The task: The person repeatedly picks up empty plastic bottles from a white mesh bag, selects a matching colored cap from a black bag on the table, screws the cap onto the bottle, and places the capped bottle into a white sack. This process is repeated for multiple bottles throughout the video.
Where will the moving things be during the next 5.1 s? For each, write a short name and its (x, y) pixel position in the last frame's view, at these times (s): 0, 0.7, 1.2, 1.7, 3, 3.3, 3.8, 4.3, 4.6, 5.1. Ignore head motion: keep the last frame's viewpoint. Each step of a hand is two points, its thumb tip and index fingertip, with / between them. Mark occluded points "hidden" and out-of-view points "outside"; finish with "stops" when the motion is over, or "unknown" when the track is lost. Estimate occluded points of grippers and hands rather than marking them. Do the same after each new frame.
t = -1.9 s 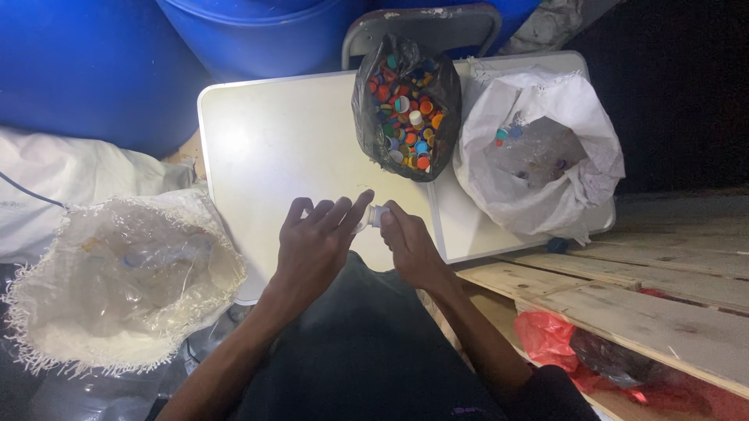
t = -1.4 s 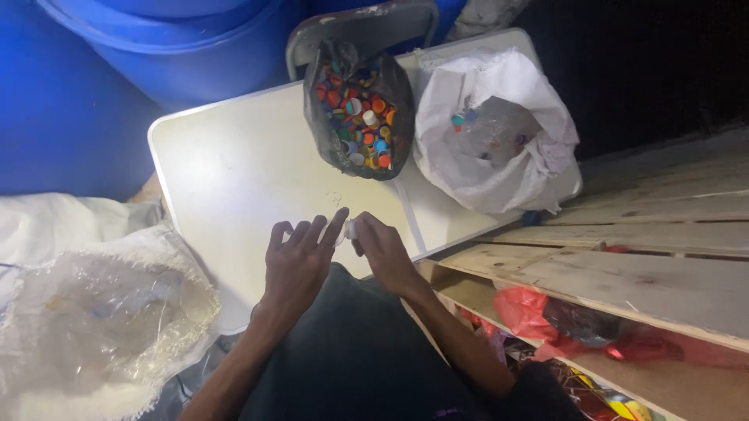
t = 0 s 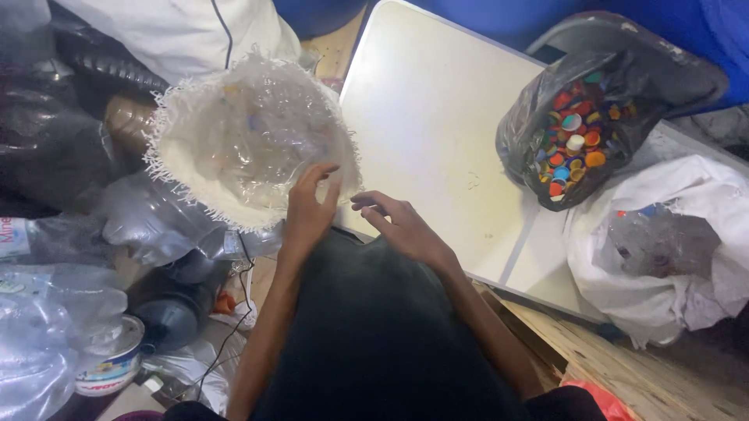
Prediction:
clear bottle with blue neck ring: hidden (314, 143) (301, 133) (350, 169) (440, 206) (444, 194) (445, 196) (435, 216) (413, 212) (411, 196)
blue bottle cap: (562, 173) (562, 173) (562, 173) (562, 173) (574, 194) (570, 188) (552, 195) (528, 235) (515, 251) (507, 247)
left hand: (337, 181)/(336, 167) (290, 147)/(281, 111) (277, 135)/(256, 112) (304, 176)/(293, 101) (550, 236)/(542, 196) (551, 219)/(544, 180) (548, 230)/(546, 189) (511, 264)/(525, 223) (483, 255)/(532, 233) (491, 249)/(534, 236)
right hand: (362, 210)/(354, 202) (344, 205)/(342, 197) (343, 201)/(343, 189) (318, 186)/(340, 144) (581, 194)/(590, 190) (580, 193)/(587, 181) (564, 210)/(577, 182) (542, 247)/(547, 235) (537, 253)/(528, 260) (540, 240)/(513, 271)

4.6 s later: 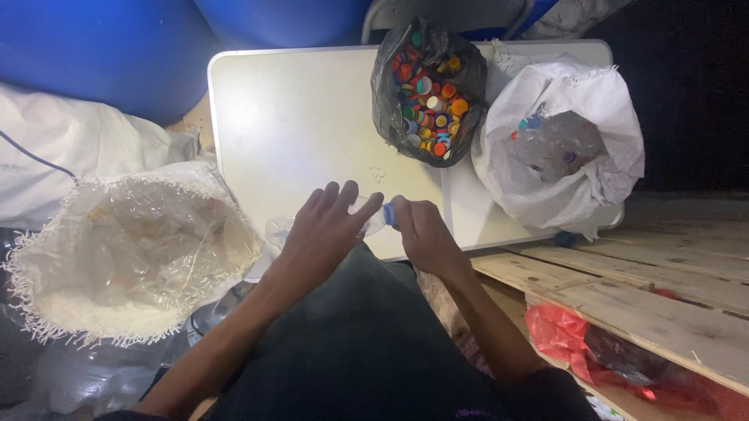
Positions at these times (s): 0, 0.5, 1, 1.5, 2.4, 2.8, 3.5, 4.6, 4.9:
clear bottle with blue neck ring: (328, 228) (316, 216) (337, 234) (349, 208) (538, 136) stops
blue bottle cap: (390, 214) (391, 216) (402, 231) (358, 160) hidden hidden hidden hidden hidden
crushed clear bottle with red neck ring: hidden hidden hidden hidden hidden hidden (163, 241) (123, 241) (164, 218)
left hand: (358, 235)/(377, 194) (360, 226)/(379, 195) (380, 250)/(389, 213) (380, 192)/(375, 171) (374, 202)/(378, 197) (291, 200)/(296, 194) (165, 240)/(129, 249) (102, 228)/(120, 214) (187, 206)/(191, 194)
right hand: (396, 206)/(399, 215) (398, 193)/(398, 231) (402, 212)/(398, 228) (382, 223)/(367, 201) (490, 194)/(478, 182) (363, 208)/(345, 207) (200, 237)/(181, 212) (181, 270)/(152, 264) (213, 285)/(193, 264)

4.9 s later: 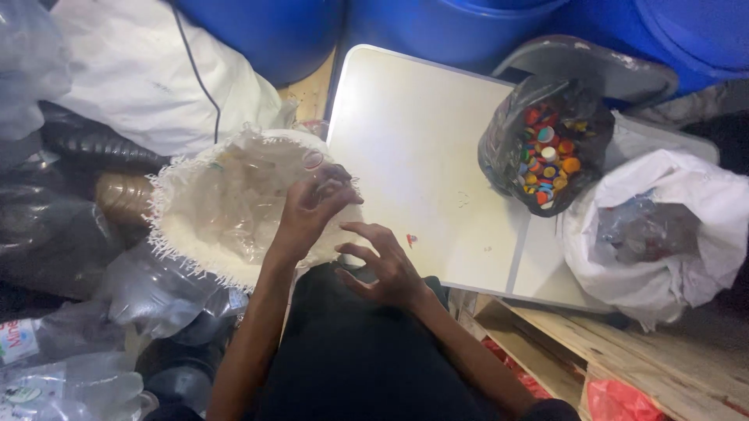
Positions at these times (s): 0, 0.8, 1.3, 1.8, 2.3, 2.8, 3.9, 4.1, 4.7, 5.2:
crushed clear bottle with red neck ring: (324, 194) (516, 213) (527, 207) (541, 229) (532, 233) (505, 229) (524, 208) (522, 202) (524, 190) (523, 193)
orange-red bottle cap: (542, 198) (547, 201) (558, 203) (552, 223) (543, 232) (555, 234) (545, 189) hidden hidden hidden
left hand: (351, 192)/(350, 181) (536, 195)/(522, 187) (549, 211)/(536, 189) (567, 253)/(558, 207) (560, 268)/(551, 209) (554, 270)/(554, 208) (544, 224)/(540, 188) (539, 214)/(536, 186) (541, 200)/(538, 175) (543, 201)/(538, 177)
right hand: (342, 269)/(341, 247) (556, 201)/(560, 196) (565, 203)/(570, 196) (592, 235)/(591, 218) (582, 243)/(581, 220) (578, 250)/(589, 222) (546, 192)/(552, 182) (543, 180)/(553, 165) (561, 177)/(571, 167) (553, 181)/(564, 164)

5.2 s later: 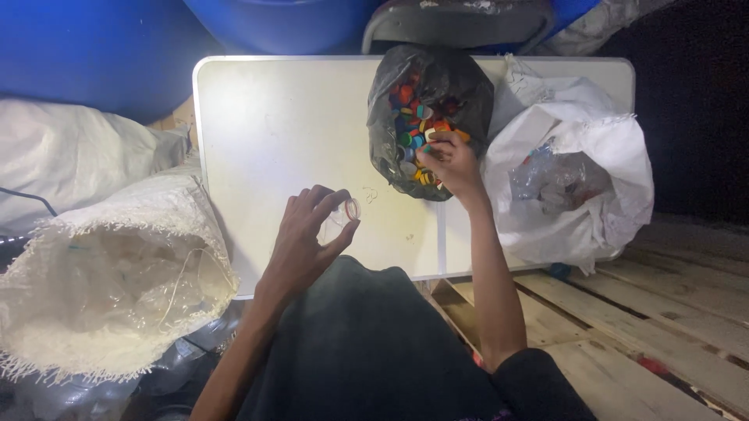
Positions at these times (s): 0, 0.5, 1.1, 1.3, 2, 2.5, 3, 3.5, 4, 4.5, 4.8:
crushed clear bottle with red neck ring: (332, 222) (337, 226) (340, 223) (340, 224) (338, 225) (340, 226) (340, 224) (341, 223) (347, 229) (339, 253) (338, 275)
red and green bottle cap: (426, 149) (439, 162) (439, 159) (433, 165) hidden hidden hidden hidden hidden hidden hidden
red bottle cap: hidden hidden hidden hidden (456, 159) (456, 159) (456, 159) (451, 154) (386, 201) (364, 250) (368, 275)
left hand: (355, 225)/(347, 197) (358, 230)/(351, 203) (361, 229)/(353, 201) (361, 231)/(353, 203) (358, 231)/(351, 204) (360, 231)/(353, 204) (361, 230)/(354, 203) (361, 229)/(355, 200) (372, 237)/(362, 200) (374, 284)/(356, 225) (373, 305)/(358, 242)
right hand: (421, 158)/(429, 135) (438, 170)/(437, 154) (437, 168)/(436, 150) (429, 172)/(430, 164) (427, 192)/(431, 179) (431, 186)/(437, 182) (428, 191)/(433, 179) (449, 156)/(454, 139) (384, 205)/(385, 190) (372, 251)/(366, 227) (376, 271)/(368, 248)

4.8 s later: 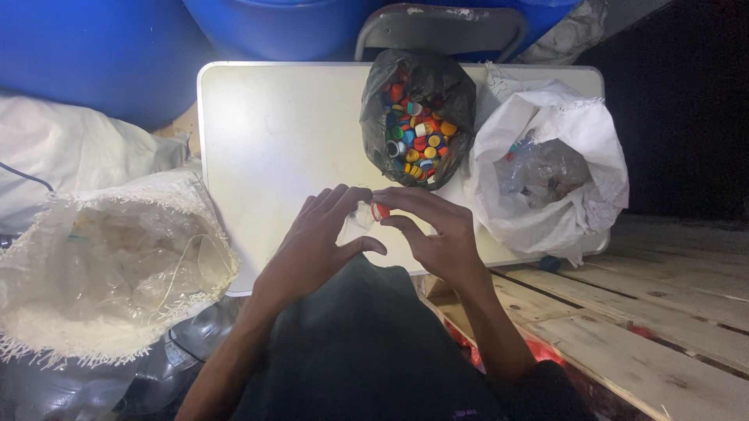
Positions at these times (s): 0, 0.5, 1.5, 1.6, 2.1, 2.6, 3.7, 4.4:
crushed clear bottle with red neck ring: (351, 223) (352, 235) (354, 253) (357, 256) (353, 250) (355, 248) (348, 249) (343, 243)
red bottle cap: (382, 212) (390, 222) (418, 241) (420, 244) (418, 249) (399, 238) (404, 241) (396, 255)
left hand: (384, 250)/(369, 194) (380, 240)/(378, 204) (386, 266)/(390, 234) (389, 270)/(393, 236) (372, 249)/(375, 214) (377, 250)/(370, 204) (379, 250)/(367, 227) (396, 274)/(383, 236)
right hand: (386, 218)/(380, 193) (390, 230)/(386, 202) (411, 254)/(412, 222) (412, 257)/(413, 225) (411, 261)/(413, 230) (395, 251)/(392, 221) (400, 255)/(394, 225) (398, 271)/(393, 235)

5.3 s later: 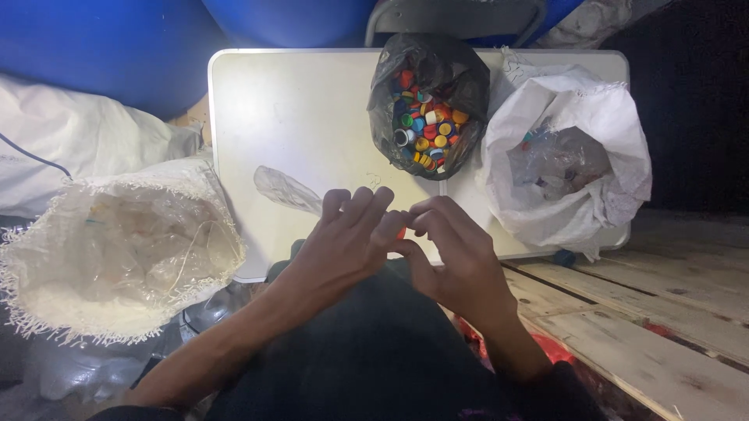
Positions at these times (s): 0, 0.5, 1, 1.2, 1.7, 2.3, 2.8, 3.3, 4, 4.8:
crushed clear bottle with red neck ring: (318, 203) (331, 214) (335, 220) (333, 217) (321, 209) (335, 219) (381, 232) (400, 225) (418, 231) (568, 158)
red bottle cap: (400, 233) (409, 226) (418, 219) (420, 231) (409, 239) (408, 212) (399, 174) (390, 160) (407, 163) (605, 171)
left hand: (381, 242)/(400, 208) (383, 251)/(407, 216) (394, 252)/(385, 204) (391, 255)/(387, 211) (373, 239)/(388, 225) (402, 238)/(392, 199) (406, 211)/(402, 175) (401, 193)/(384, 143) (417, 186)/(408, 153) (423, 217)/(424, 196)
right hand: (399, 242)/(415, 229) (401, 230)/(406, 238) (419, 213)/(424, 223) (414, 233)/(424, 232) (416, 230)/(414, 249) (438, 215)/(413, 234) (418, 221)/(419, 175) (411, 239)/(423, 194) (416, 239)/(418, 207) (607, 179)/(599, 171)

